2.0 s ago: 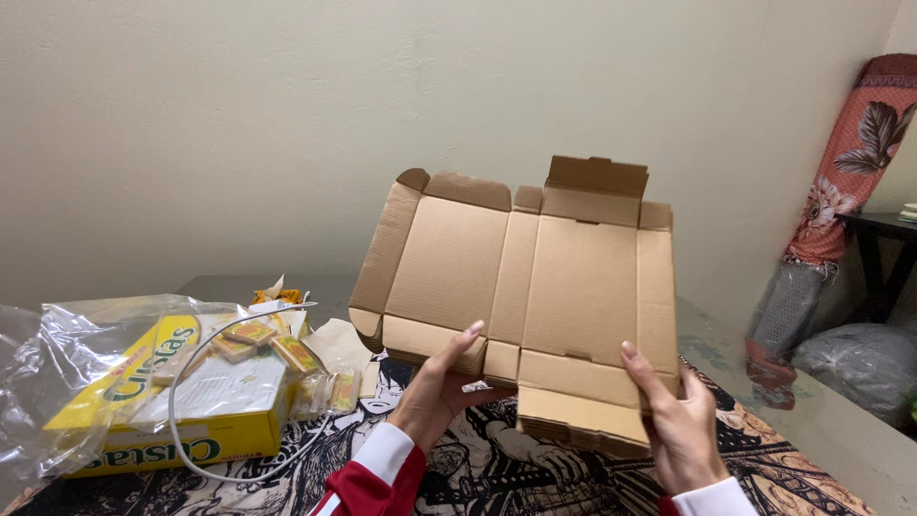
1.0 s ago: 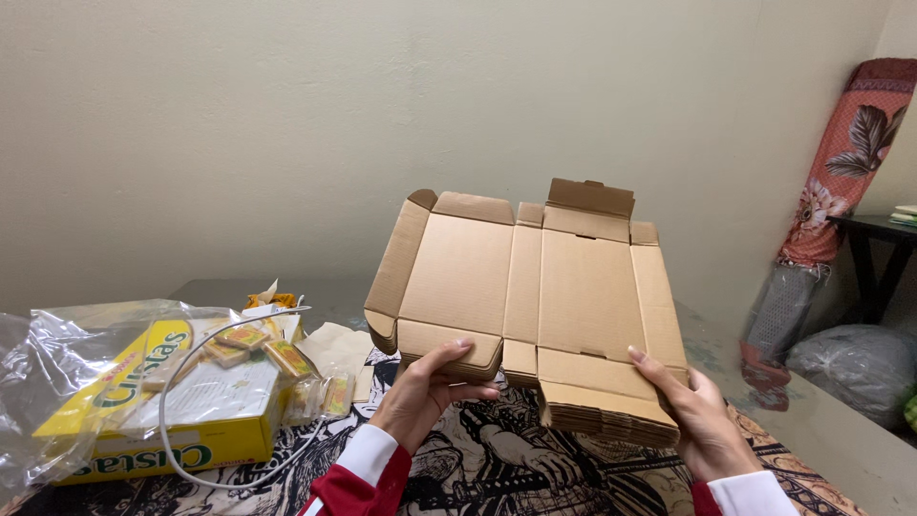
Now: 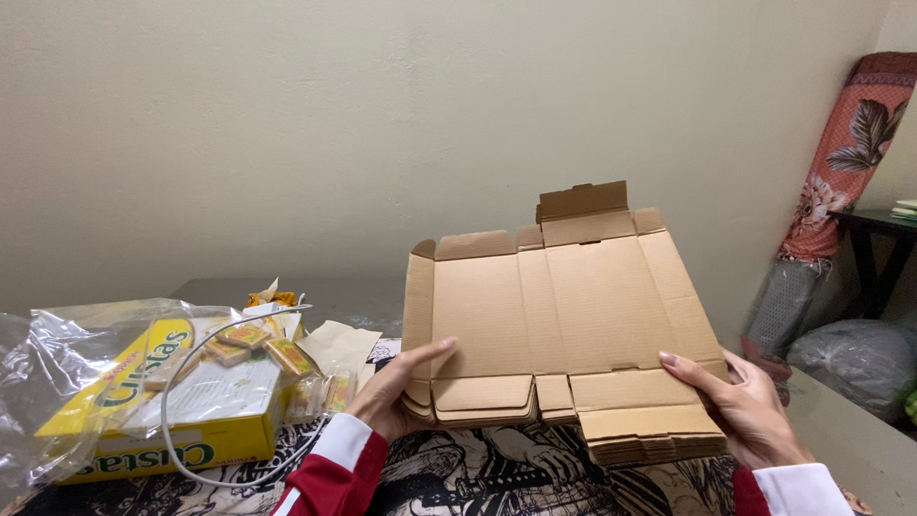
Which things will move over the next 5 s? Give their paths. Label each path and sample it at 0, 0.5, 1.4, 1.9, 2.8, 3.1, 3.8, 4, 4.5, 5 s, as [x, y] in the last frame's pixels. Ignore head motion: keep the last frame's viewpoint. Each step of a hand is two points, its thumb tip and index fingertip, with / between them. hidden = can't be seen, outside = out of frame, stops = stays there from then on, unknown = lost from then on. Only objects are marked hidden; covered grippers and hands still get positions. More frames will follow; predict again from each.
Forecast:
stack of flat brown cardboard box blanks: [552, 310] [558, 312] [550, 279] [560, 278] [566, 266] [576, 243] [606, 270] [584, 265] [581, 309] [552, 320]
left hand: [456, 347]/[455, 361] [473, 371]/[463, 363] [473, 366]/[459, 343] [497, 401]/[484, 357] [501, 394]/[492, 353] [503, 390]/[486, 352] [525, 411]/[510, 364] [518, 409]/[504, 365] [446, 332]/[464, 331] [420, 332]/[425, 330]
right hand: [669, 367]/[674, 355] [680, 367]/[680, 366] [677, 417]/[671, 344] [691, 339]/[704, 324] [656, 346]/[686, 341] [675, 339]/[692, 334] [610, 345]/[623, 355] [621, 338]/[615, 331] [603, 372]/[609, 367] [577, 383]/[578, 375]

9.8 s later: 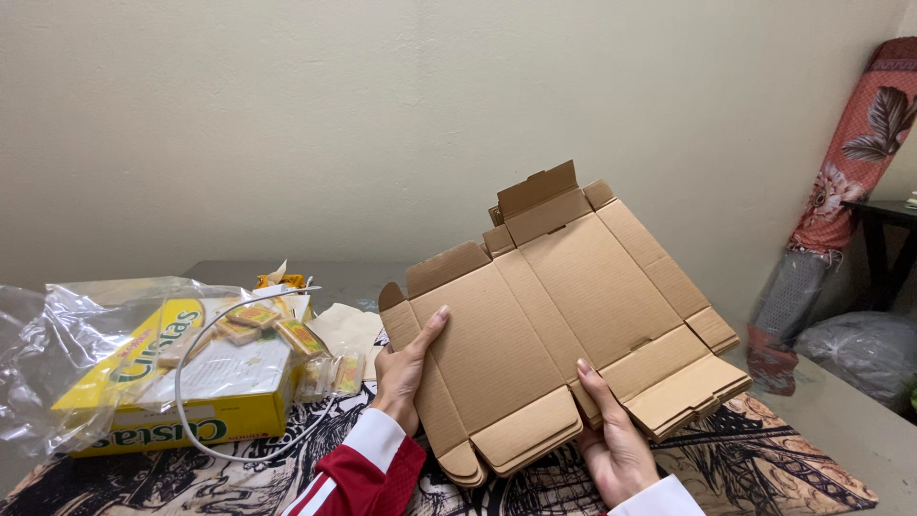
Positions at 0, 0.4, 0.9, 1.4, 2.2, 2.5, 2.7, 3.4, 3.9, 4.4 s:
stack of flat brown cardboard box blanks: [550, 311] [550, 309] [550, 308] [550, 310] [565, 313] [563, 314] [554, 308] [570, 301] [532, 289] [557, 298]
left hand: [445, 320]/[433, 323] [444, 317]/[432, 320] [444, 313]/[431, 315] [441, 315]/[431, 319] [451, 327]/[459, 323] [458, 332]/[454, 334] [454, 327]/[445, 327] [453, 318]/[449, 324] [387, 300]/[401, 331] [411, 311]/[423, 329]
right hand: [584, 378]/[583, 367] [584, 377]/[584, 366] [584, 376]/[584, 368] [579, 376]/[579, 370] [593, 373]/[624, 361] [594, 372]/[606, 362] [593, 373]/[589, 364] [549, 394]/[558, 375] [531, 397]/[551, 392] [554, 388]/[570, 379]

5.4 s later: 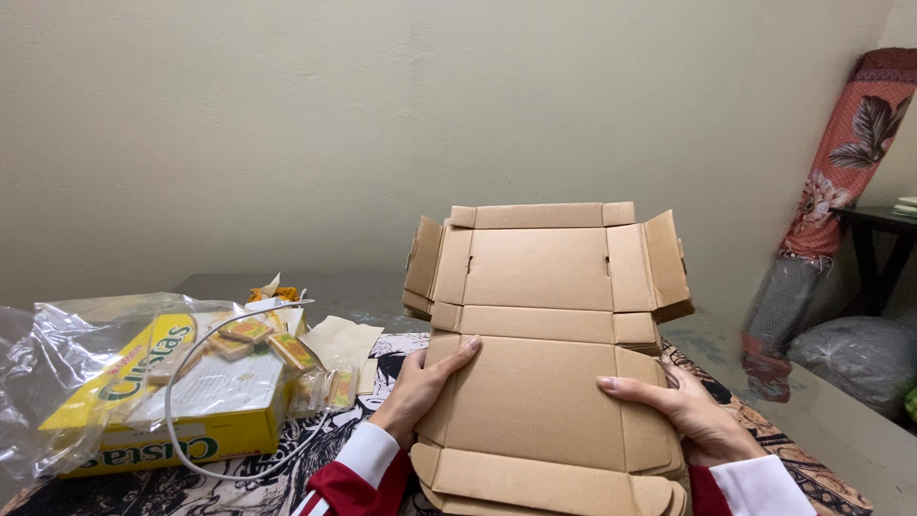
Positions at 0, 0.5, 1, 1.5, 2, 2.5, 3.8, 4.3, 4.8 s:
stack of flat brown cardboard box blanks: [539, 321] [513, 287] [510, 294] [502, 283] [502, 278] [511, 279] [482, 299] [487, 289] [484, 298]
left hand: [475, 348]/[479, 359] [458, 330]/[455, 335] [468, 347]/[448, 341] [476, 346]/[461, 346] [495, 341]/[456, 360] [494, 339]/[474, 330] [457, 338]/[456, 341] [470, 343]/[479, 347] [473, 346]/[485, 340]
right hand: [607, 390]/[608, 368] [606, 359]/[601, 359] [644, 343]/[625, 354] [626, 365]/[619, 358] [628, 347]/[625, 361] [638, 362]/[631, 363] [556, 400]/[552, 387] [556, 408]/[560, 397] [566, 397]/[560, 386]

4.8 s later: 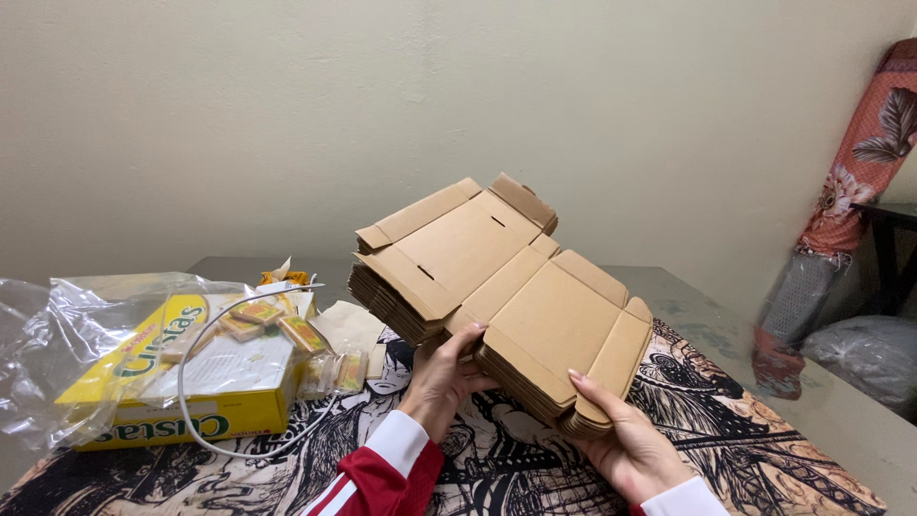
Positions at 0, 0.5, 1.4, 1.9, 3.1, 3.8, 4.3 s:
stack of flat brown cardboard box blanks: [494, 284] [499, 280] [557, 299] [562, 302] stops
left hand: [482, 331]/[494, 326] [483, 325]/[490, 320] [450, 320]/[453, 332] [461, 331]/[461, 327] [493, 352]/[478, 341] [490, 346]/[476, 336] [488, 347]/[472, 334]
right hand: [575, 385]/[569, 374] [579, 386]/[577, 369] [704, 375]/[694, 366] [698, 355]/[692, 349] [707, 350]/[712, 341] [662, 358]/[668, 351] [634, 368]/[637, 359]

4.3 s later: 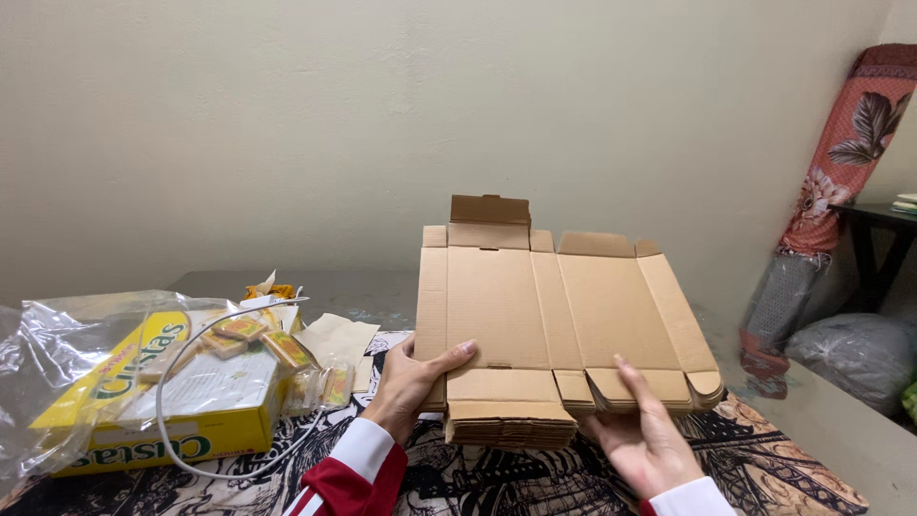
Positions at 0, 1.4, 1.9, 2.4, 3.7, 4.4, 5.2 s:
stack of flat brown cardboard box blanks: [549, 311] [525, 340] [528, 341] [529, 340] [547, 337] stops
left hand: [473, 356]/[458, 343] [99, 301]/[136, 301] unknown
right hand: [619, 372]/[622, 363] [596, 387]/[610, 377] [600, 389]/[610, 382] [600, 388]/[613, 385] [617, 389]/[631, 385] [615, 387]/[628, 384] [615, 387]/[625, 378]

